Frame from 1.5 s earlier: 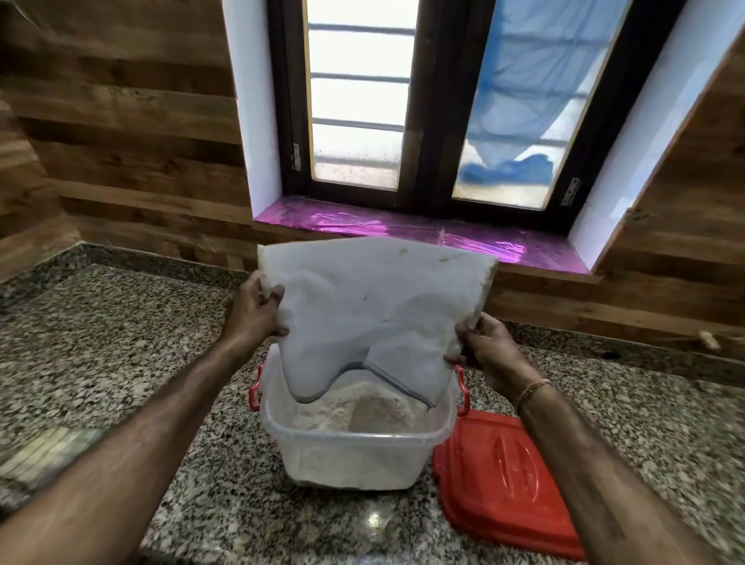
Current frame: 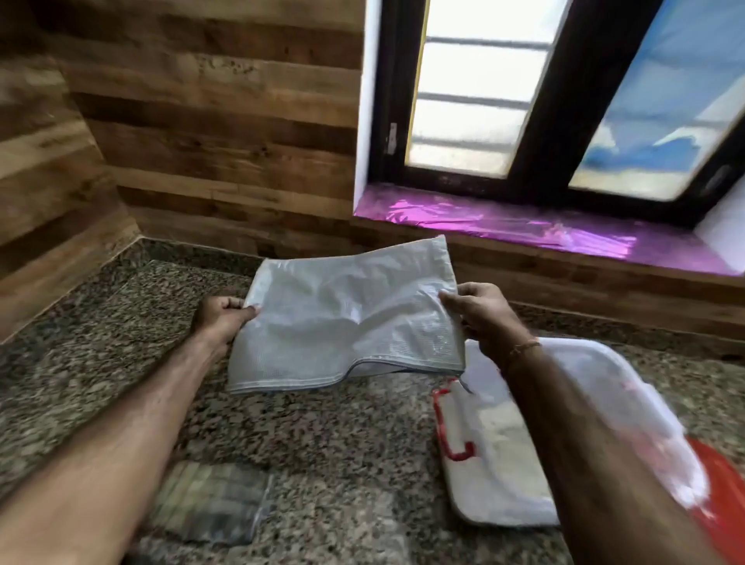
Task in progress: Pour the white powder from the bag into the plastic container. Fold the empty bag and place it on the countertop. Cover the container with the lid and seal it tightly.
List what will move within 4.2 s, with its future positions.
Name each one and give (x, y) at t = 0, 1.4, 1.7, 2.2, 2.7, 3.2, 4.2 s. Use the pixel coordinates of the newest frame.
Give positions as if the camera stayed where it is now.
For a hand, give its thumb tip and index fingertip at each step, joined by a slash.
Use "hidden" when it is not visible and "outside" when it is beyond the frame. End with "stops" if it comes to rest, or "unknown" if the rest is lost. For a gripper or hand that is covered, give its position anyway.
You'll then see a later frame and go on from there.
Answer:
white plastic bag: (349, 317) (310, 388) stops
red container lid: (712, 495) (712, 495) (712, 495) (712, 495) (670, 496) (696, 502) (620, 410)
left hand: (262, 307)/(252, 311) (332, 299)/(312, 277) (482, 328)/(448, 295) (721, 454)/(646, 426) (716, 481)/(667, 454) (714, 478)/(680, 451) (549, 376)/(486, 359)
right hand: (439, 298)/(446, 307) (384, 306)/(395, 294) (574, 316)/(580, 304) (732, 475)/outside (699, 521)/(743, 508) outside (685, 406)/(661, 400)

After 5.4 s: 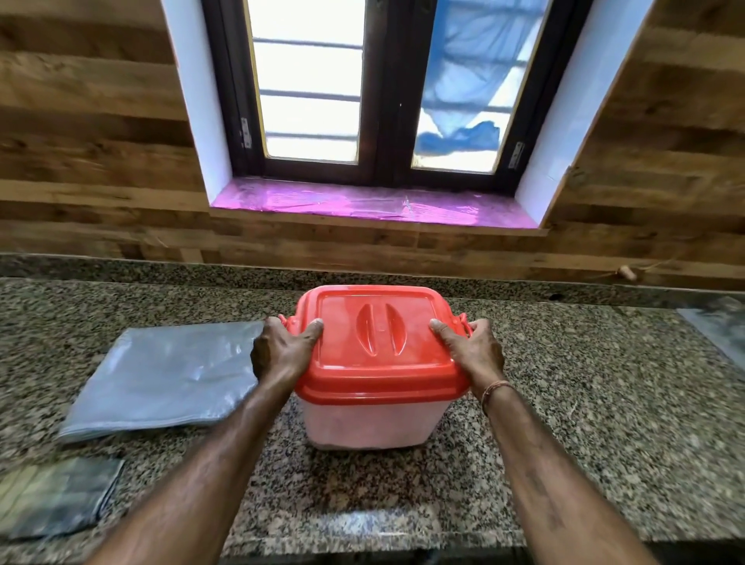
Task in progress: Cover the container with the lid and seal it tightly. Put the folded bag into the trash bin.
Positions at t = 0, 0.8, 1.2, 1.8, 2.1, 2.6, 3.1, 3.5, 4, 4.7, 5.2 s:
white plastic bag: (169, 377) (169, 377) (169, 377) (169, 377) (169, 377) (169, 377) (196, 373) (205, 356) (253, 374) (282, 434) (283, 392)
clear plastic container: (375, 390) (377, 388) (403, 314) (418, 301) (418, 300) (432, 291) stops
red container lid: (380, 332) (381, 328) (407, 263) (425, 253) (425, 252) (434, 249) stops
left hand: (318, 314)/(287, 329) (323, 314)/(307, 324) (366, 253)/(357, 261) (389, 237)/(377, 243) (392, 233)/(374, 240) (312, 289)/(279, 289) (165, 364)/(105, 370) (148, 368)/(124, 384) (205, 387)/(153, 383) (229, 406)/(214, 415) (218, 378)/(215, 392)
right hand: (430, 319)/(461, 328) (438, 323)/(445, 331) (452, 259)/(456, 267) (467, 248)/(470, 252) (466, 244)/(469, 254) (373, 264)/(387, 244) (250, 383)/(284, 381) (282, 335)/(272, 343) (284, 388)/(290, 388) (333, 400)/(336, 410) (345, 369)/(345, 380)

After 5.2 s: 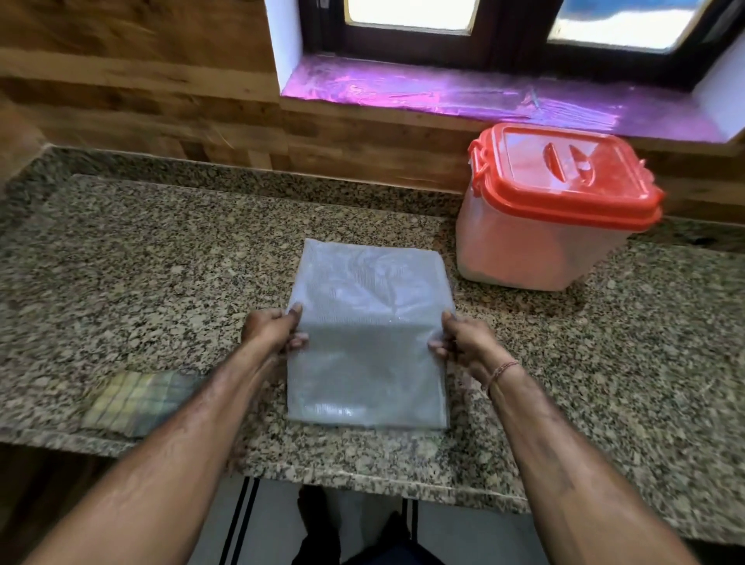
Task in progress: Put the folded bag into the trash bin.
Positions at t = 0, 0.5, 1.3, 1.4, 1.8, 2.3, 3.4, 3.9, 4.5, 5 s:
white plastic bag: (369, 330) (353, 333) (370, 360) (372, 357) (369, 366) (369, 336) (345, 360) (105, 437) outside outside
left hand: (300, 307)/(297, 321) (280, 369)/(282, 381) (319, 381)/(297, 318) (325, 374)/(307, 318) (327, 347)/(319, 349) (313, 333)/(312, 337) (318, 388)/(310, 383) (15, 553)/(11, 540) outside outside
right hand: (441, 312)/(441, 326) (421, 342)/(435, 357) (403, 372)/(402, 371) (404, 365)/(404, 363) (396, 363)/(391, 359) (402, 331)/(401, 343) (389, 378)/(394, 374) (155, 438)/(170, 439) outside outside

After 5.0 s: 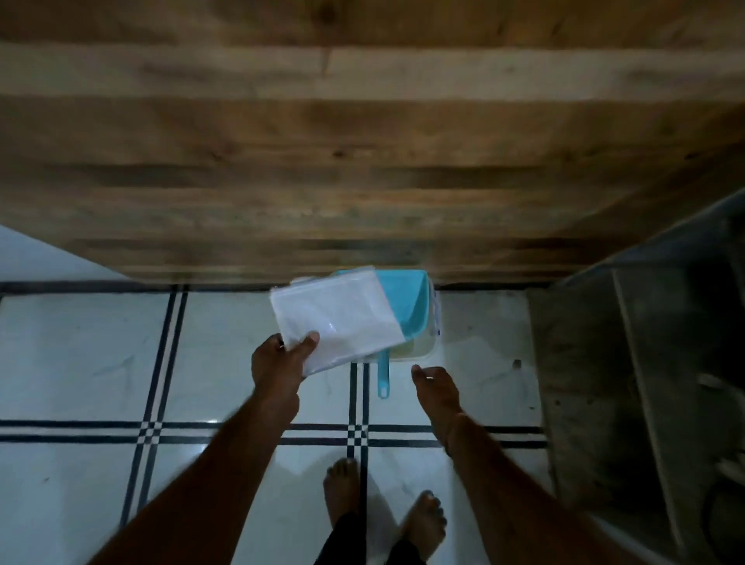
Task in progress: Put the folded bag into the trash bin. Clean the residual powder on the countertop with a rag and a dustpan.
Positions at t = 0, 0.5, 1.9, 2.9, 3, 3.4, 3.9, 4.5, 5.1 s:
blue plastic dustpan: (396, 303) (399, 310) outside outside outside outside hidden outside outside
left hand: (318, 333)/(308, 336) (318, 332)/(311, 332) (670, 439)/(611, 338) unknown
right hand: (411, 369)/(420, 376) (390, 371)/(393, 378) outside outside outside outside outside outside unknown

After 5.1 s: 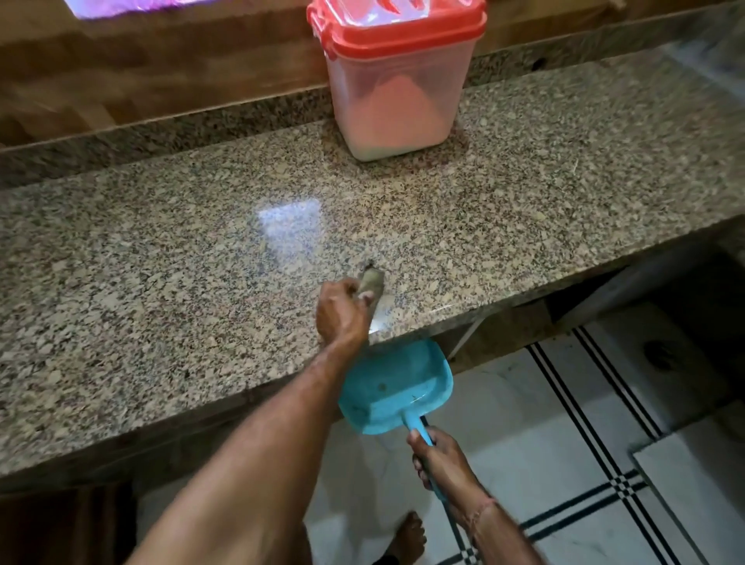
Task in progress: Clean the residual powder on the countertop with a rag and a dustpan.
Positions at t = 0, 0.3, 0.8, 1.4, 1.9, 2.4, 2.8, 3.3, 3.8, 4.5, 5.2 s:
checked green-grey rag: (368, 287) (220, 315) (400, 284) (408, 271) (392, 250) (416, 215) (440, 211) (483, 199) (507, 198) (562, 257) (502, 284)
blue plastic dustpan: (396, 383) (408, 372) (412, 376) (433, 366) (433, 353) (434, 342) (452, 336) (469, 332) (470, 334) (473, 338) (467, 339)
left hand: (367, 290)/(363, 286) (223, 328)/(211, 326) (393, 284)/(392, 287) (403, 274)/(399, 277) (394, 247)/(389, 254) (419, 208)/(411, 213) (435, 209)/(432, 207) (482, 196)/(476, 200) (513, 196)/(503, 196) (560, 247)/(557, 238) (500, 270)/(497, 273)
right hand: (413, 432)/(410, 448) (423, 416)/(419, 429) (421, 422)/(419, 435) (448, 416)/(445, 427) (447, 399)/(443, 403) (439, 373)/(436, 373) (444, 362)/(443, 364) (459, 360)/(458, 363) (471, 369)/(468, 369) (496, 382)/(495, 381) (499, 386)/(495, 388)

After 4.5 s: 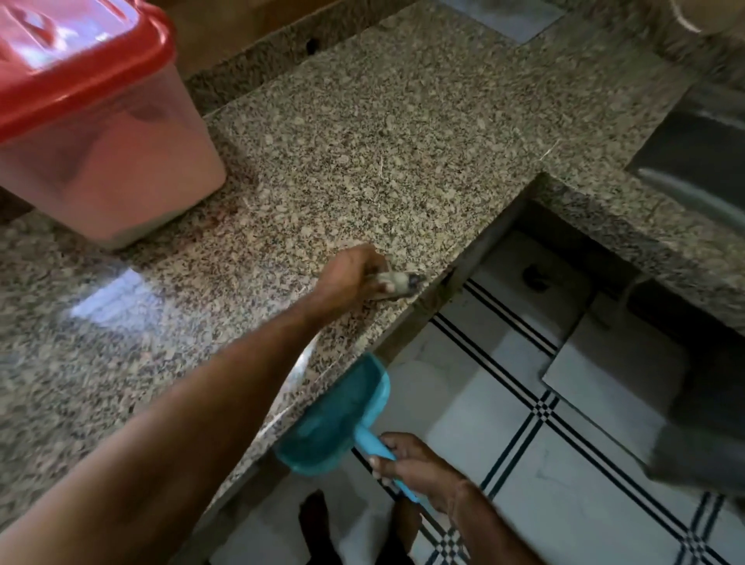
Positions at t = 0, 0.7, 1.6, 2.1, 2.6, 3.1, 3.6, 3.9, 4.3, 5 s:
checked green-grey rag: (393, 284) (342, 344) (335, 304) (339, 331) (321, 339) (231, 365) (189, 419) (261, 402) (284, 393) (297, 449)
blue plastic dustpan: (334, 416) (324, 429) (318, 434) (319, 440) (310, 453) (310, 461) (298, 480) (299, 482) (313, 475) (312, 490)
left hand: (384, 281)/(378, 271) (328, 340)/(328, 340) (325, 303)/(322, 301) (331, 333)/(334, 325) (316, 339)/(312, 331) (228, 366)/(226, 365) (185, 414)/(179, 411) (256, 411)/(254, 404) (284, 396)/(278, 384) (285, 457)/(291, 442)
right hand: (371, 460)/(371, 458) (371, 473)/(371, 472) (359, 480)/(359, 479) (364, 488)/(363, 488) (358, 499)/(361, 497) (356, 520)/(356, 520) (329, 551)/(329, 552) (324, 562)/(325, 560) (340, 558)/(341, 556) (326, 562)/outside

